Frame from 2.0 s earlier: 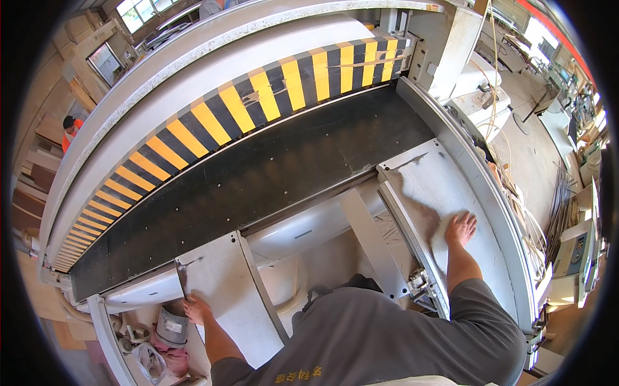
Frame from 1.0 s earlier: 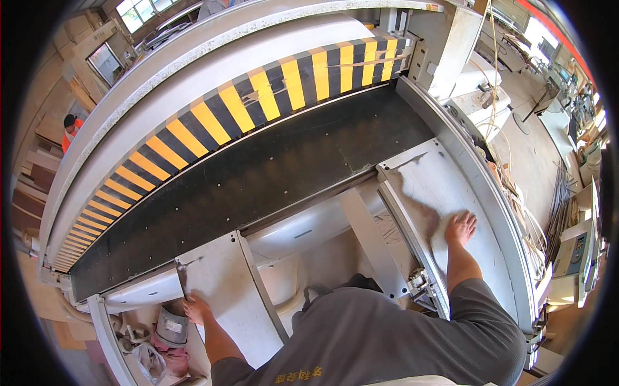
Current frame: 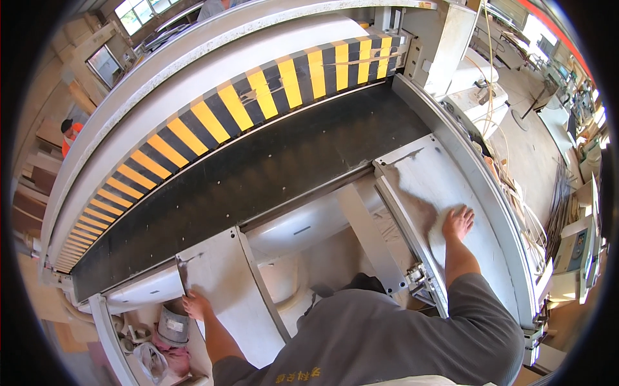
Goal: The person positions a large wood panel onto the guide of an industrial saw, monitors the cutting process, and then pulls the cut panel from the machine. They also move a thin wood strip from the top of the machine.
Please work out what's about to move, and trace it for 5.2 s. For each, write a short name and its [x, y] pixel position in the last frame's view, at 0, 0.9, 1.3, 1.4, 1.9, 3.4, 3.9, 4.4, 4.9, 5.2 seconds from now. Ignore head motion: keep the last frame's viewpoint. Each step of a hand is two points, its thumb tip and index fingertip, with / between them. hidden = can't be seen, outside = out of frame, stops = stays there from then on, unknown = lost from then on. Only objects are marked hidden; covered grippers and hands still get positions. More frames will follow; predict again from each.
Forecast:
left hand: [190, 290]/[182, 295] [264, 335]/[247, 331] [284, 357]/[268, 353] [290, 361]/[274, 357] outside/[294, 384] outside outside outside outside outside
right hand: [454, 210]/[467, 205] [443, 229]/[454, 214] [459, 274]/[470, 259] [465, 286]/[475, 271] [478, 336]/[489, 325] outside outside outside outside outside

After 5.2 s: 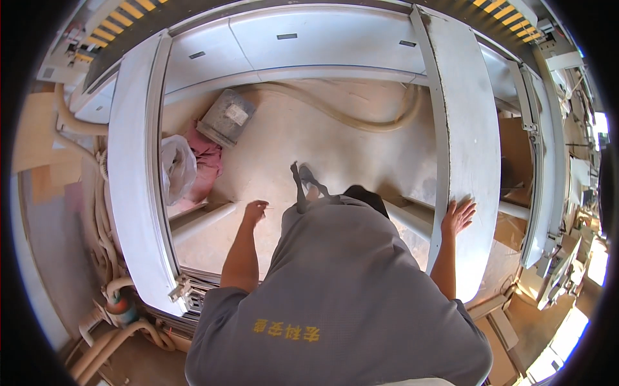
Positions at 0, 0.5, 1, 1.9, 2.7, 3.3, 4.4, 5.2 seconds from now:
left hand: [265, 205]/[267, 203] [254, 163]/[255, 162] [271, 158]/[270, 158] [290, 84]/[292, 87] [292, 93]/[293, 95] [289, 98]/[290, 100] [294, 95]/[295, 97] [327, 24]/[326, 21]
right hand: [454, 199]/[472, 199] [469, 158]/[487, 161] [476, 80]/[491, 81] [473, 86]/[485, 89] stops

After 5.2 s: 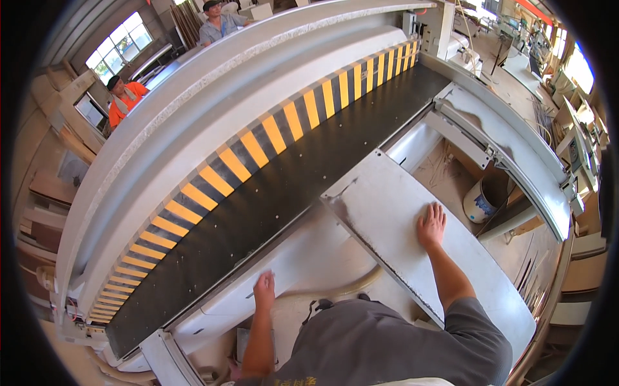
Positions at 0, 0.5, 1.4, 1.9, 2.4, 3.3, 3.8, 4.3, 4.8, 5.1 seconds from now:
large black panel with orange TRX lettering: hidden hidden [273, 171] [273, 171] [289, 177] [301, 188] [300, 194] [307, 199] [305, 205] [303, 204]
left hand: [273, 277]/[270, 272] [278, 213]/[270, 199] [294, 232]/[286, 221] unknown
right hand: [422, 218]/[432, 204] [426, 221]/[434, 207] [420, 224]/[430, 208] [402, 218]/[412, 201] [376, 264]/[376, 248] [359, 284]/[357, 283] [349, 285]/[347, 287] [345, 294]/[344, 294] stops

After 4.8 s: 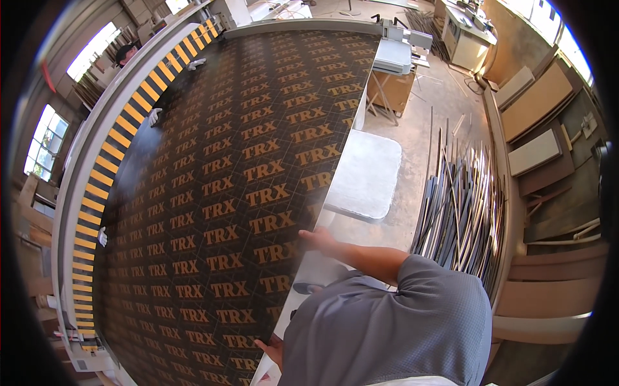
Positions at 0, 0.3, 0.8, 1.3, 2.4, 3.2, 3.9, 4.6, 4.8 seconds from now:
large black panel with orange TRX lettering: [224, 185] [221, 185] [199, 209] [191, 212] [187, 230] [190, 225] stops
left hand: [252, 340]/[259, 330] [253, 340]/[259, 329] [259, 341]/[263, 329] [257, 339]/[262, 332] [256, 336]/[266, 338] stops
right hand: [301, 229]/[302, 234] [303, 228]/[305, 231] [308, 219]/[307, 228] [308, 215]/[313, 220] [304, 216]/[313, 221] [305, 217]/[310, 223] [305, 217]/[311, 223] stops

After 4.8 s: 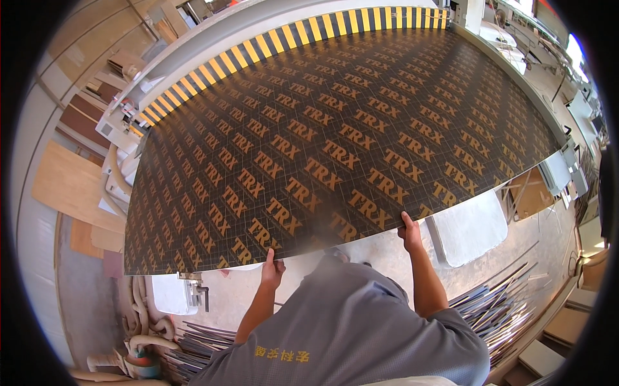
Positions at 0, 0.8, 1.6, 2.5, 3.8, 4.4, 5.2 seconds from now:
large black panel with orange TRX lettering: [313, 128] [320, 125] [277, 138] [248, 157] [266, 140] [270, 137] [242, 150]
left hand: [271, 248]/[277, 254] [273, 252]/[283, 259] [279, 252]/[288, 258] [285, 249]/[293, 251] [275, 249]/[289, 253] [276, 250]/[287, 251] [276, 248]/[291, 253]
right hand: [404, 212]/[404, 221] [405, 216]/[403, 221] [411, 212]/[407, 212] [420, 207]/[413, 212] [415, 210]/[408, 215] [412, 210]/[406, 213] [416, 206]/[409, 215]

